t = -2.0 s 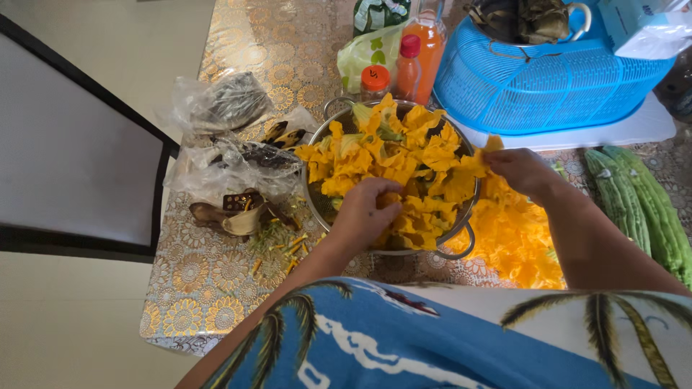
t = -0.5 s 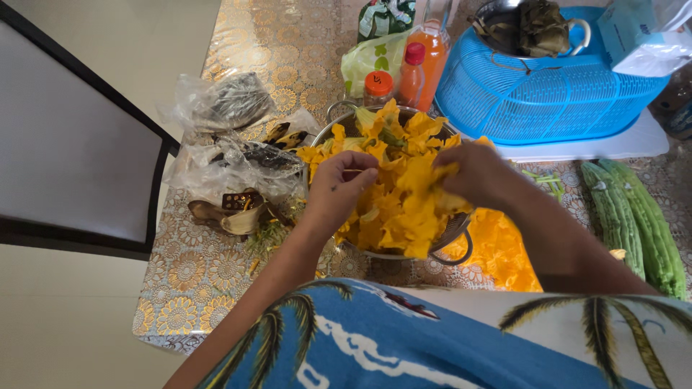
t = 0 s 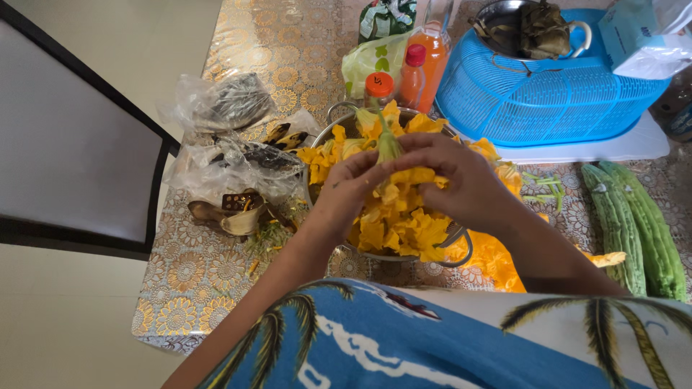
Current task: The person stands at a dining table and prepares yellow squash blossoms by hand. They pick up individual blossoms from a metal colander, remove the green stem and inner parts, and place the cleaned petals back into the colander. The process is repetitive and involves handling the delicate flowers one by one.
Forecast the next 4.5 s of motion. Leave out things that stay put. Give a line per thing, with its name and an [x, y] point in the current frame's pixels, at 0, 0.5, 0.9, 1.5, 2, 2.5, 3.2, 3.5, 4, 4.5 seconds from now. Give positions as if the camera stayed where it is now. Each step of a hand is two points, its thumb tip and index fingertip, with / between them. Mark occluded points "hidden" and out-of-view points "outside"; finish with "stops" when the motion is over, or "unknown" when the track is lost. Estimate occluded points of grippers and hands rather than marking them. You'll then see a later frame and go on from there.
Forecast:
yellow squash blossom: [391, 162] [399, 182] [401, 186] [405, 185] [396, 188] [391, 190] [394, 205] [390, 218] [396, 213] [391, 208]
green blossom stem: [382, 119] [402, 138] [404, 147] [408, 141] [400, 139] [395, 151] [390, 154] [394, 162] [389, 155] [388, 154]
left hand: [384, 166]/[391, 158] [404, 187]/[403, 172] [402, 194]/[397, 183] [396, 187]/[403, 179] [389, 183]/[388, 163] [394, 187]/[384, 176] [393, 190]/[381, 182] [387, 196]/[382, 190] [393, 195]/[386, 186] [379, 191]/[390, 183]
right hand: [428, 193]/[401, 169] [415, 164]/[416, 158] [419, 169]/[417, 163] [423, 167]/[419, 161] [407, 173]/[407, 165] [403, 180]/[400, 169] [399, 186]/[401, 178] [405, 187]/[400, 180] [400, 180]/[397, 175] [401, 182]/[397, 179]

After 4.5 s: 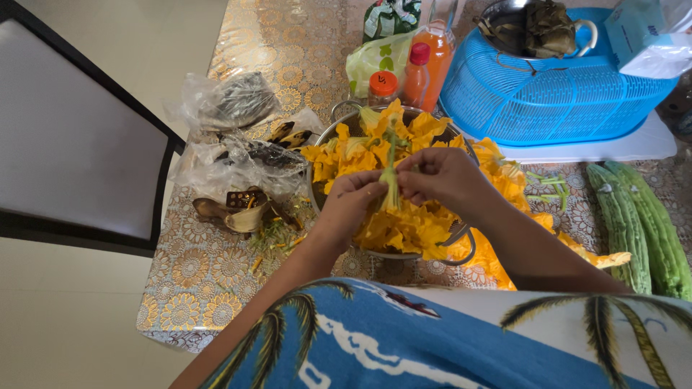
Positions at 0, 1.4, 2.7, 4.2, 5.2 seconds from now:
yellow squash blossom: [394, 203] [379, 202] [383, 205] [385, 217] [399, 202]
green blossom stem: [391, 149] [396, 173] hidden [572, 175] [572, 175]
left hand: [382, 186]/[393, 179] [386, 184]/[376, 174] [389, 178]/[383, 171] [373, 182]/[373, 173] [385, 174]/[376, 166]
right hand: [404, 177]/[400, 174] [400, 177]/[398, 169] [497, 127]/[492, 121] [339, 157]/[315, 142] [398, 176]/[393, 169]

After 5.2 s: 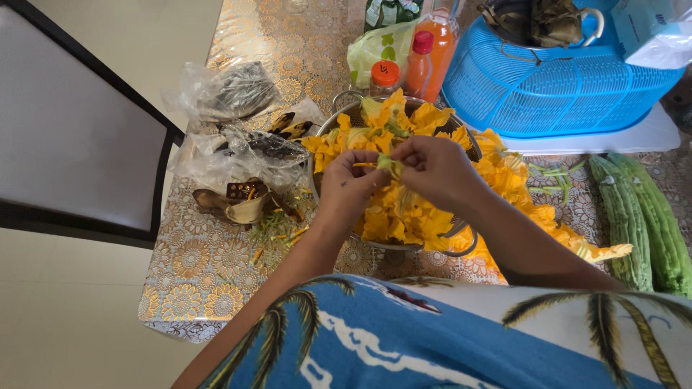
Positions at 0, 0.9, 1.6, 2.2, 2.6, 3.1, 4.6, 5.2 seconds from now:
yellow squash blossom: [400, 198] [403, 202] [405, 201] [411, 195] [408, 198] [410, 210] [503, 173] hidden
yellow squash blossom: hidden hidden hidden hidden hidden hidden [464, 178] [438, 162]
left hand: [386, 169]/[377, 161] [390, 185]/[389, 171] [389, 177]/[390, 171] [384, 172]/[391, 167] [380, 169]/[388, 168] [385, 179]/[391, 179] [369, 164]/[377, 165] [368, 163]/[382, 167]
right hand: [399, 171]/[394, 164] [403, 177]/[399, 171] [405, 176]/[403, 169] [409, 155]/[403, 147] [400, 164]/[395, 155] [335, 143]/[310, 128] [526, 180]/[516, 167] [453, 145]/[449, 133]

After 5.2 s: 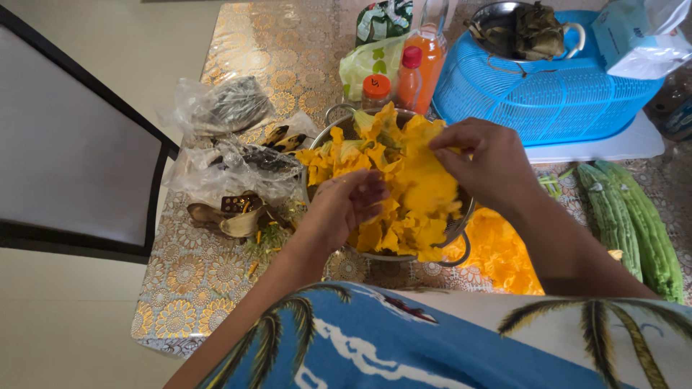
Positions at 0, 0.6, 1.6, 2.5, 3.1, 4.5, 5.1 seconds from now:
yellow squash blossom: [428, 173] [370, 180] [389, 185] [379, 178] [376, 177] [386, 196] [391, 204]
left hand: [359, 175]/[374, 178] [365, 166]/[372, 154] [399, 180]/[398, 180] [387, 176]/[387, 166] [381, 168]/[378, 158] [380, 173]/[370, 156] [387, 182]/[381, 170]
right hand: [442, 156]/[438, 146] [430, 165]/[417, 161] [431, 148]/[425, 151] [405, 159]/[406, 155] [395, 158]/[393, 159] [399, 166]/[397, 157] [396, 168]/[394, 161]

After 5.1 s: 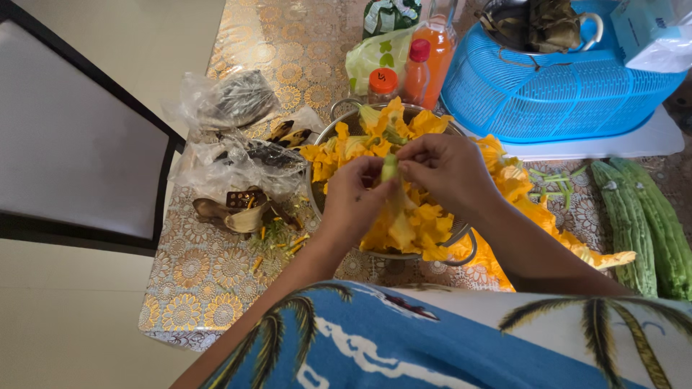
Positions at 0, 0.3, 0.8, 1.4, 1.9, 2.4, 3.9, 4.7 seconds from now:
yellow squash blossom: [398, 203] [399, 205] [396, 212] [395, 204] [390, 198] [389, 200] [401, 208] [410, 219]
left hand: [394, 181]/[388, 169] [392, 180]/[388, 172] [394, 189]/[385, 182] [396, 185]/[395, 178] [389, 180]/[387, 164] [382, 179]/[384, 167] [398, 179]/[390, 167] [391, 187]/[383, 176]
right hand: [403, 167]/[401, 160] [402, 168]/[400, 159] [406, 182]/[402, 172] [407, 179]/[404, 172] [420, 161]/[415, 159] [400, 172]/[399, 166] [404, 191]/[406, 174] [404, 195]/[399, 180]

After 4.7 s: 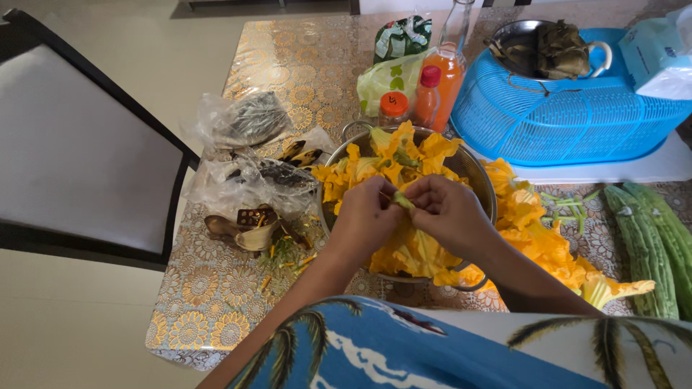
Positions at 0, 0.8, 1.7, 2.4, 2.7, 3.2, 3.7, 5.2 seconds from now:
yellow squash blossom: [417, 238] [409, 233] [407, 245] [409, 233] [409, 220] [398, 215] [523, 185] hidden
yellow squash blossom: hidden hidden hidden hidden hidden hidden [445, 198] [424, 179]
left hand: [399, 206]/[391, 195] [399, 196]/[392, 197] [399, 198]/[398, 211] [398, 190]/[396, 211] [392, 196]/[392, 214] [377, 180]/[380, 189] [390, 192]/[392, 190] [430, 192]/[426, 157]
right hand: [412, 214]/[407, 199] [412, 200]/[410, 192] [401, 208]/[406, 197] [408, 191]/[409, 193] [413, 161]/[415, 164] [389, 197]/[392, 155] [535, 164]/[535, 146] [449, 179]/[446, 170]

